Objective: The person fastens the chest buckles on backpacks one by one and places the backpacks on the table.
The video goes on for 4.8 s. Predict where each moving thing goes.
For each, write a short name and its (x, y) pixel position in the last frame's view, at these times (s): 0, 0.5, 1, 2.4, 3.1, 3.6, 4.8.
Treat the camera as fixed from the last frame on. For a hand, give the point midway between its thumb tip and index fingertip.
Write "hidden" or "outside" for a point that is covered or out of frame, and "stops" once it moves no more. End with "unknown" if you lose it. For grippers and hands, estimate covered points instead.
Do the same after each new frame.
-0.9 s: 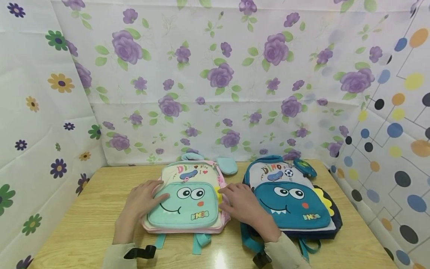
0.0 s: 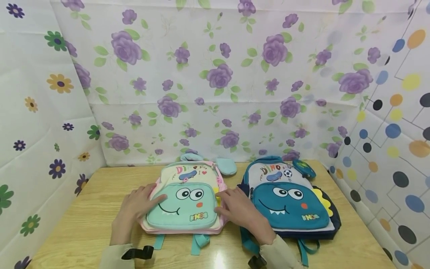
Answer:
pink and mint dinosaur backpack: (186, 198) (186, 197) (185, 197) (183, 190) (184, 186) (186, 184) (188, 182)
left hand: (160, 187) (159, 187) (159, 186) (150, 170) (151, 166) (155, 164) (178, 171)
right hand: (213, 200) (210, 202) (209, 204) (209, 204) (210, 203) (209, 201) (210, 189)

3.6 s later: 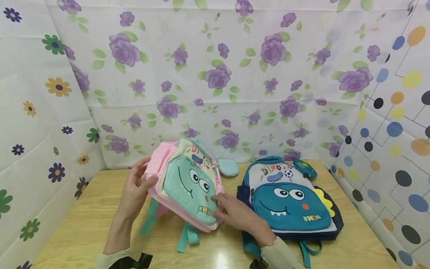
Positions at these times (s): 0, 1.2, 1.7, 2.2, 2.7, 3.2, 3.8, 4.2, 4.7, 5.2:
pink and mint dinosaur backpack: (185, 185) (187, 184) (194, 185) (204, 186) (214, 187) (217, 188) (217, 188) (217, 187) (215, 189) (209, 193)
left hand: (154, 166) (177, 173) (188, 175) (204, 183) (220, 193) (195, 183) (178, 189) (188, 195) (185, 194) (178, 194)
right hand: (209, 202) (210, 191) (227, 175) (234, 171) (231, 173) (239, 171) (239, 171) (241, 171) (241, 174) (238, 182)

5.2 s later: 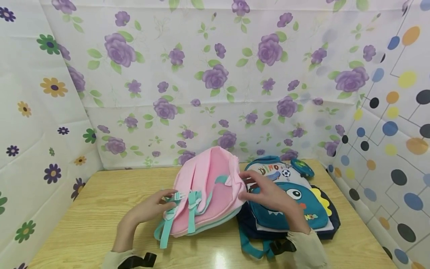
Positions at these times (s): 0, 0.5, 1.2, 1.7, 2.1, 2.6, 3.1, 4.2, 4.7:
pink and mint dinosaur backpack: (206, 193) (199, 195) (191, 198) stops
left hand: (176, 195) (170, 197) (164, 199) (163, 197) (166, 192) (171, 194) (172, 197) (169, 199) (166, 198)
right hand: (235, 183) (229, 193) (222, 205) (225, 201) (223, 193) (203, 192) (189, 194) (177, 202) (174, 201)

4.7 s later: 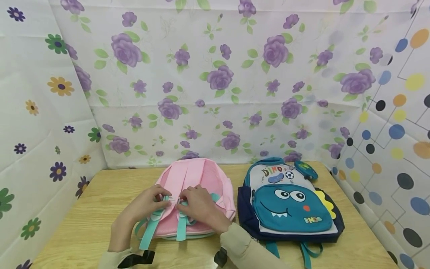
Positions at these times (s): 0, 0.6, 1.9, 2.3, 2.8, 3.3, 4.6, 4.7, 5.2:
left hand: (170, 198) (172, 194) (178, 191) (182, 192) (185, 192) stops
right hand: (178, 201) (177, 197) (185, 190) (186, 191) (187, 191) (187, 192) (209, 193) (211, 192) (227, 191)

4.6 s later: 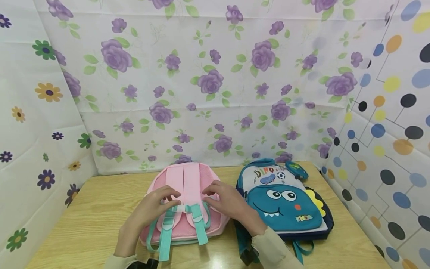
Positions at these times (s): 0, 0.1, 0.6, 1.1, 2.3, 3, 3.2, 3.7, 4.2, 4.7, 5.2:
left hand: (179, 198) (179, 197) (180, 198) (179, 198) (180, 199) (201, 201) (212, 199) (235, 197) (245, 200) (247, 204) (247, 204)
right hand: (202, 195) (204, 195) (220, 193) (237, 190) (286, 182) (299, 182) (301, 183) (303, 186) stops

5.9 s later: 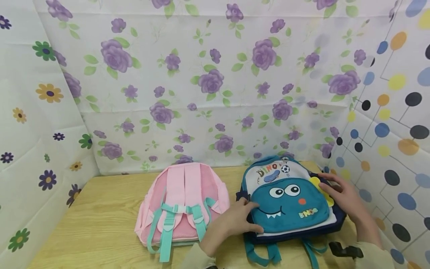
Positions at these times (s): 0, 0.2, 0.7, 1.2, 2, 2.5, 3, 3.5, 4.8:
teal and navy dinosaur backpack: (288, 198) (289, 197) (290, 194) (291, 192) (293, 187) (296, 184) (296, 182) (296, 180) (293, 180)
left hand: (258, 214) (259, 214) (259, 214) (261, 214) (268, 213) (277, 212) (284, 207) (293, 205) (266, 175)
right hand: (315, 177) (317, 175) (321, 172) (322, 168) (317, 164) (307, 167) (299, 162) (288, 160) (282, 157)

